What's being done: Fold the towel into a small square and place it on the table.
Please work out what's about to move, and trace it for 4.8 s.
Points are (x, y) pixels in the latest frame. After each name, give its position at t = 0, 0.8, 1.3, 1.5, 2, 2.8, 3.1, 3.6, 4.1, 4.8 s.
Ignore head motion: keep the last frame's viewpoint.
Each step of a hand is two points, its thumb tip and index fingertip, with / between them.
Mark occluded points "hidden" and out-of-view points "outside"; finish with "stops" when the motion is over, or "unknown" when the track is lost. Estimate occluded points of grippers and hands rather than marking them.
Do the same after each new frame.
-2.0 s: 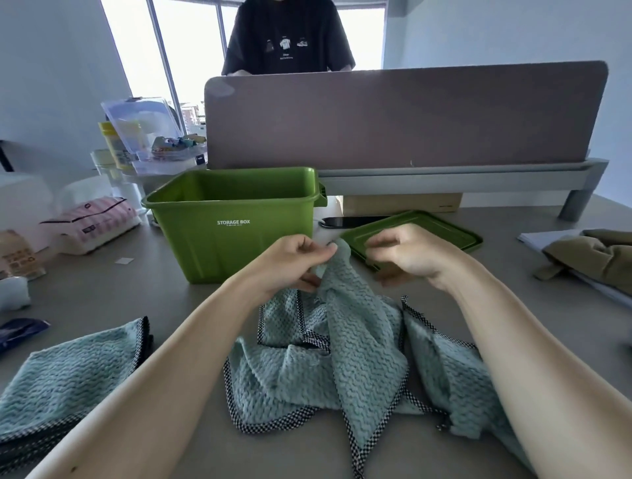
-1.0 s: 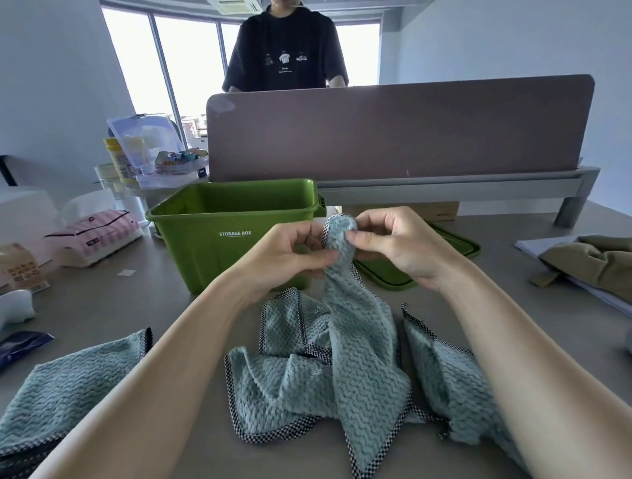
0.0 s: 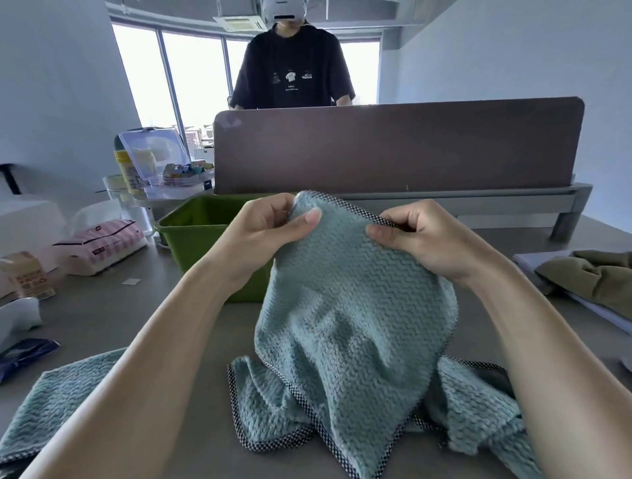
teal towel with checkered trim: (354, 321) (338, 279) (352, 265) (353, 291) (347, 330) (344, 333) (346, 334) (350, 320) (373, 275) (354, 299)
left hand: (317, 216)/(319, 225) (256, 161)/(261, 188) (248, 164)/(259, 172) (275, 181)/(286, 189) (329, 218)/(327, 218) (328, 216)/(332, 215) (341, 215)/(341, 208) (350, 220)/(337, 204) (329, 204)/(327, 209) (333, 195)/(342, 195)
right hand: (366, 228)/(365, 244) (417, 180)/(413, 195) (428, 167)/(415, 160) (411, 173)/(396, 173) (349, 221)/(350, 213) (344, 223)/(340, 217) (341, 225)/(347, 219) (354, 211)/(359, 204) (379, 178)/(390, 174) (336, 213)/(353, 197)

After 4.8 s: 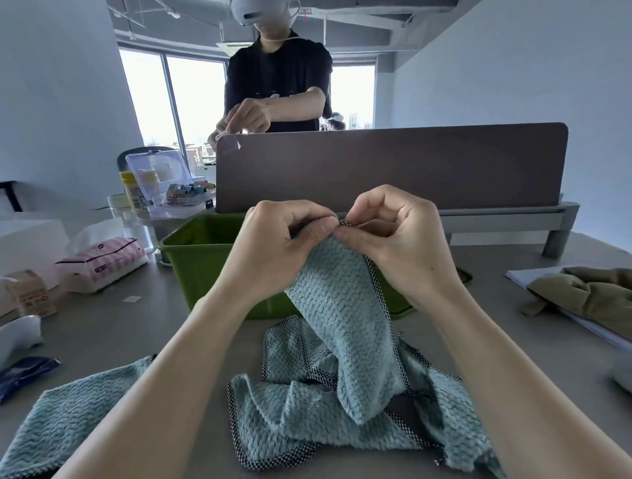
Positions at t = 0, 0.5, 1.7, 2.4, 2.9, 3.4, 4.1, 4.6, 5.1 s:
teal towel with checkered trim: (351, 316) (335, 303) (314, 255) (321, 247) (350, 294) (320, 287) (311, 281) (316, 285) (330, 284)
left hand: (330, 217)/(339, 218) (297, 199)/(310, 199) (228, 185)/(237, 187) (234, 196)/(241, 196) (311, 263)/(300, 247) (331, 230)/(330, 239) (296, 222)/(305, 218) (317, 211)/(322, 223) (307, 196)/(319, 207)
right hand: (333, 234)/(349, 220) (327, 255)/(340, 239) (374, 255)/(390, 266) (393, 230)/(397, 214) (380, 226)/(382, 225) (355, 240)/(367, 213) (371, 244)/(377, 241) (380, 233)/(377, 219) (373, 203)/(359, 204)

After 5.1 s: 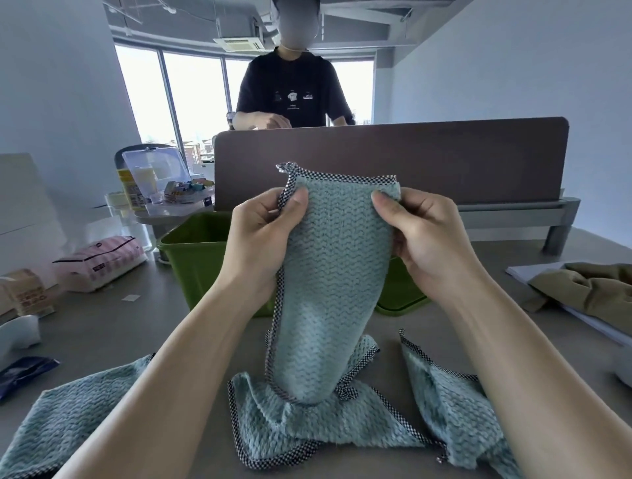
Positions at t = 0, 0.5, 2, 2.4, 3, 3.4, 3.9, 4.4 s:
teal towel with checkered trim: (331, 281) (333, 276) (348, 250) (349, 244) (346, 245) (347, 246) (347, 240) (349, 233)
left hand: (307, 193)/(320, 204) (314, 215)/(322, 220) (312, 221)/(317, 216) (322, 227)/(318, 210) (308, 216)/(314, 223) (316, 215)/(325, 215) (306, 209)/(319, 210) (324, 245)/(335, 220)
right hand: (374, 200)/(360, 201) (350, 229)/(338, 226) (378, 213)/(376, 212) (375, 208)/(368, 207) (370, 225)/(363, 220) (369, 221)/(360, 217) (375, 223)/(368, 194) (375, 233)/(385, 192)

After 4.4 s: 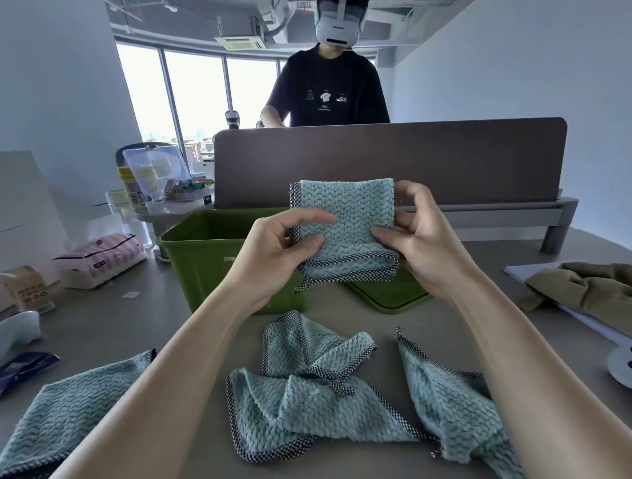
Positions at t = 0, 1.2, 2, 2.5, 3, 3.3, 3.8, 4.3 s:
teal towel with checkered trim: (346, 231) (57, 399) (81, 413) stops
teal towel with checkered trim: (314, 408) (314, 408) (314, 408) (314, 408) (314, 408) (314, 408) (306, 376) (310, 389)
left hand: (322, 243)/(332, 218) (50, 436)/(70, 360) (78, 395)/(89, 364) (81, 379)/(81, 348) (316, 367)/(303, 360) (317, 446)/(316, 377) (300, 339)/(296, 355) (316, 368)/(307, 338)
right hand: (372, 231)/(382, 190) (98, 427)/(119, 333) (87, 414)/(120, 352) (117, 386)/(152, 331) (328, 354)/(322, 348) (324, 417)/(321, 383) (344, 351)/(363, 376) (364, 344)/(357, 332)

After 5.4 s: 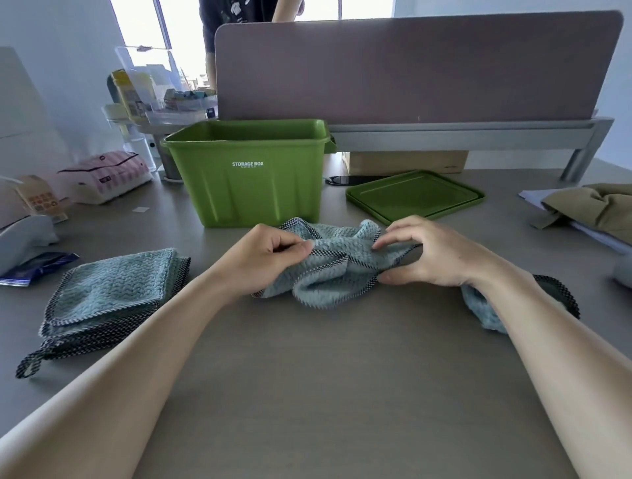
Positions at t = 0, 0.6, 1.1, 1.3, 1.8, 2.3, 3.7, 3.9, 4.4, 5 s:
teal towel with checkered trim: (336, 269) (353, 271) (363, 287) (363, 293) (350, 294) (353, 328) (322, 330) (316, 316) (317, 315) (338, 312)
left hand: (320, 244)/(282, 267) (315, 208)/(288, 261) (277, 239)/(275, 215) (279, 222)/(276, 198) (272, 209)/(270, 206) (261, 296)/(264, 286) (300, 347)/(287, 280) (293, 301)/(261, 255) (272, 292)/(264, 251) (282, 265)/(290, 236)
right hand: (376, 279)/(369, 247) (387, 210)/(393, 225) (407, 185)/(408, 209) (407, 187)/(408, 211) (407, 207)/(408, 200) (435, 282)/(434, 273) (336, 350)/(337, 283) (331, 334)/(335, 272) (333, 334)/(335, 271) (388, 300)/(394, 281)

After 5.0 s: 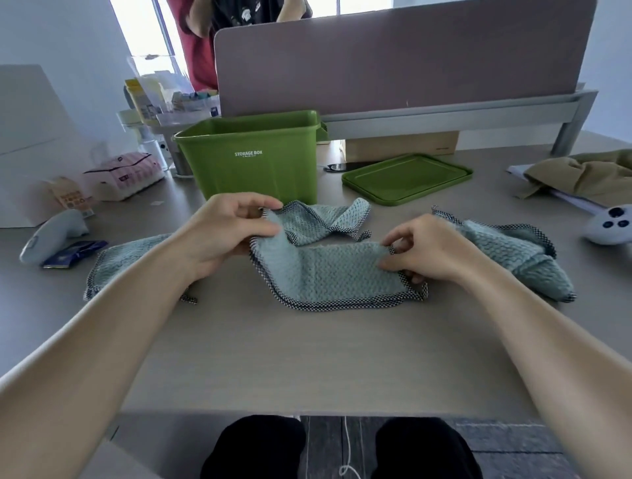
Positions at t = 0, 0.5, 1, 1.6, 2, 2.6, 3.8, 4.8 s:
teal towel with checkered trim: (331, 274) (351, 281) (357, 276) (352, 274) (355, 269) (314, 243) (127, 256) (129, 256)
teal towel with checkered trim: (324, 220) (324, 220) (324, 220) (324, 220) (324, 220) (324, 220) (324, 220) (298, 222)
left hand: (280, 234)/(285, 210) (392, 250)/(388, 222) (360, 272)/(353, 240) (346, 257)/(317, 259) (348, 277)/(355, 252) (305, 276)/(303, 208) (130, 279)/(121, 242) (284, 231)/(270, 223)
right hand: (375, 264)/(381, 248) (390, 255)/(386, 240) (364, 250)/(360, 225) (376, 295)/(372, 238) (365, 299)/(364, 217) (350, 240)/(349, 208) (157, 264)/(159, 245) (327, 225)/(311, 220)

